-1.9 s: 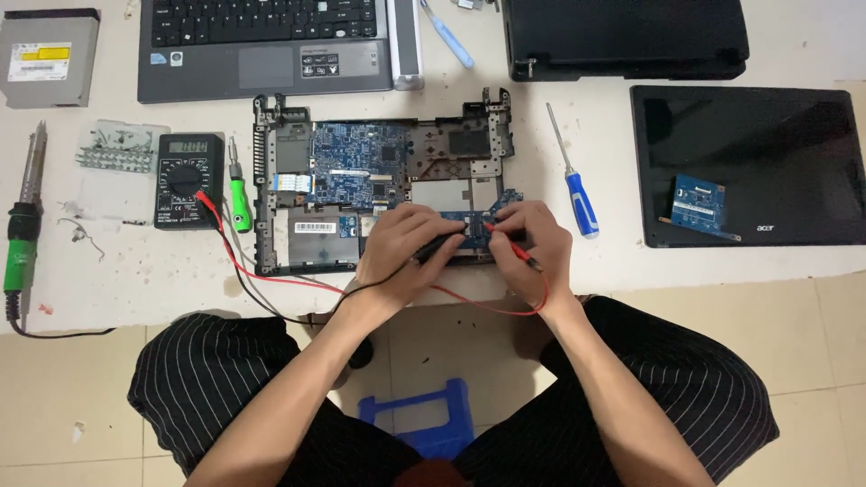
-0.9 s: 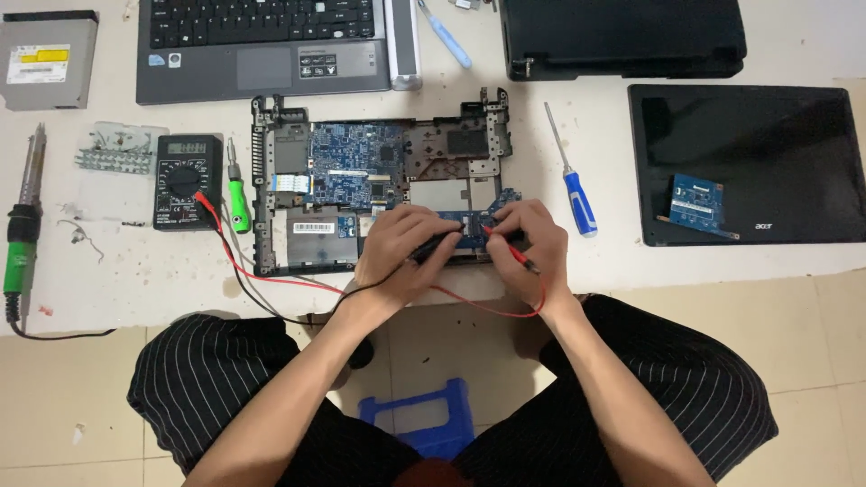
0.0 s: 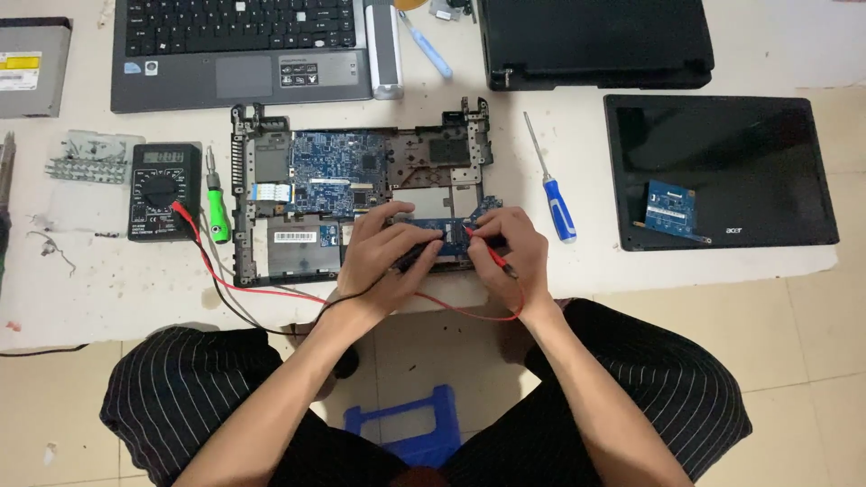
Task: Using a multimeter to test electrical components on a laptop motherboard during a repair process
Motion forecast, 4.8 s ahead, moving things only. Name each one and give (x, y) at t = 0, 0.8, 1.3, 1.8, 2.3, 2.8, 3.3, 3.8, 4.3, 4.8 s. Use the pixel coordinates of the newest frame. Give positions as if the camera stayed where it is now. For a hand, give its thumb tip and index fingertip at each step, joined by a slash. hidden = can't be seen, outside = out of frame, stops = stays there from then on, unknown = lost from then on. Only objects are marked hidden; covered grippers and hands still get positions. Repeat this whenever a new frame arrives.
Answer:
red multimeter probe: (491, 253) (496, 254) (497, 255) (498, 252) (498, 252) (512, 249) (524, 247) (538, 247) (536, 246) (533, 239)
black multimeter probe: (413, 253) (410, 255) (411, 254) (411, 253) (411, 252) (411, 253) (422, 261) (439, 254) (442, 245) (444, 233)
long blue circuit board: (456, 237) (456, 237) (456, 237) (456, 237) (456, 237) (456, 237) (463, 235) (474, 229) stops
left hand: (436, 243)/(441, 236) (433, 241)/(436, 237) (435, 241)/(435, 239) (435, 240)/(439, 232) (436, 240)/(438, 231) (436, 242)/(437, 235) (443, 250)/(446, 239) (461, 246)/(463, 234) (462, 243)/(465, 228) (462, 231)/(467, 220)
right hand: (481, 235)/(478, 239) (479, 235)/(478, 241) (481, 237)/(476, 243) (483, 232)/(480, 236) (480, 233)/(480, 238) (494, 231)/(490, 234) (506, 231)/(500, 229) (519, 228)/(514, 227) stops

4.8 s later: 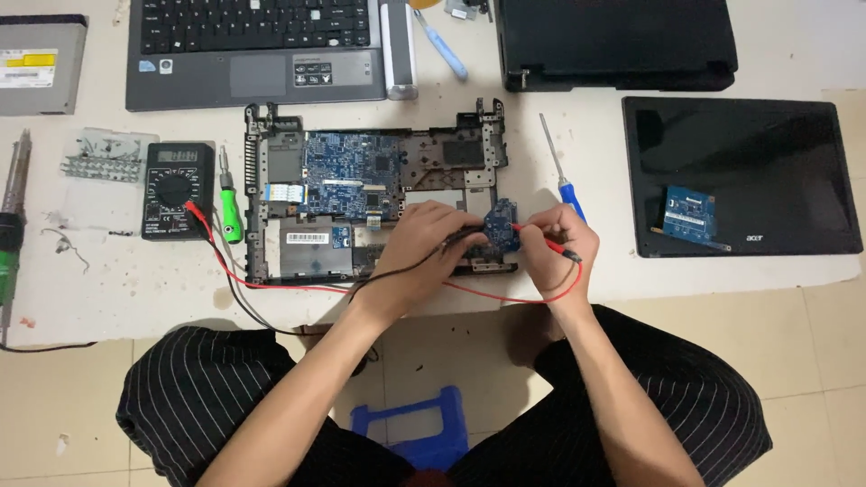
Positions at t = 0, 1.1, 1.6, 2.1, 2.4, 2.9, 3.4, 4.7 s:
red multimeter probe: (549, 243) (546, 233) (555, 232) (551, 230) (551, 228) (544, 229) (544, 228) (512, 243)
black multimeter probe: (460, 235) (473, 205) (493, 204) (497, 208) (495, 208) (494, 218) (493, 221) (428, 229)
long blue circuit board: (494, 233) (496, 234) (498, 236) (503, 237) (502, 236) (501, 238) (501, 237) (473, 240)
left hand: (479, 234)/(484, 223) (496, 214)/(484, 217) (499, 219)/(495, 207) (502, 218)/(498, 211) (502, 217)/(498, 217) (503, 224)/(499, 220) (501, 225)/(499, 221) (452, 218)/(457, 211)
right hand: (537, 234)/(526, 226) (523, 214)/(523, 212) (538, 208)/(532, 238) (537, 206)/(531, 238) (533, 205)/(530, 236) (527, 208)/(529, 235) (525, 208)/(527, 235) (493, 231)/(490, 227)

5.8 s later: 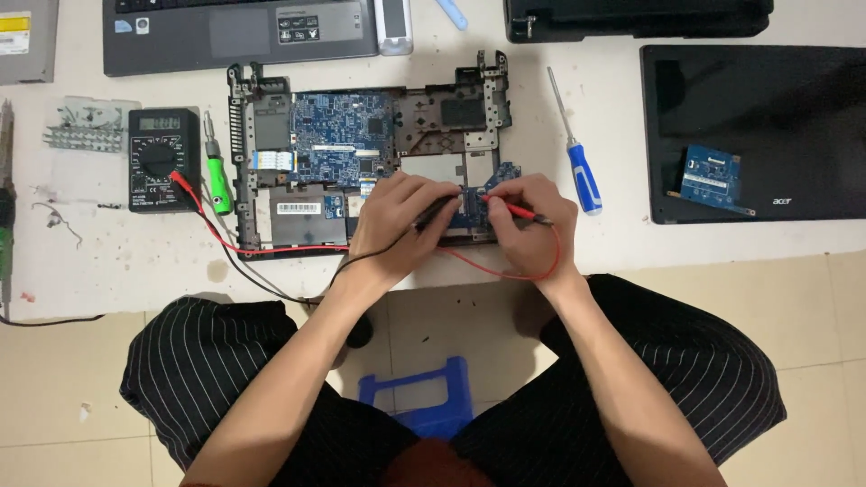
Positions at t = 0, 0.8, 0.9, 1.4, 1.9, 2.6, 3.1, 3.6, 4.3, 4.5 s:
right hand: (497, 192)/(494, 193) (498, 193)/(490, 189) (498, 195)/(492, 192) (497, 194)/(491, 191) (498, 195)/(493, 192) (498, 202)/(494, 200) (496, 205)/(494, 207) stops

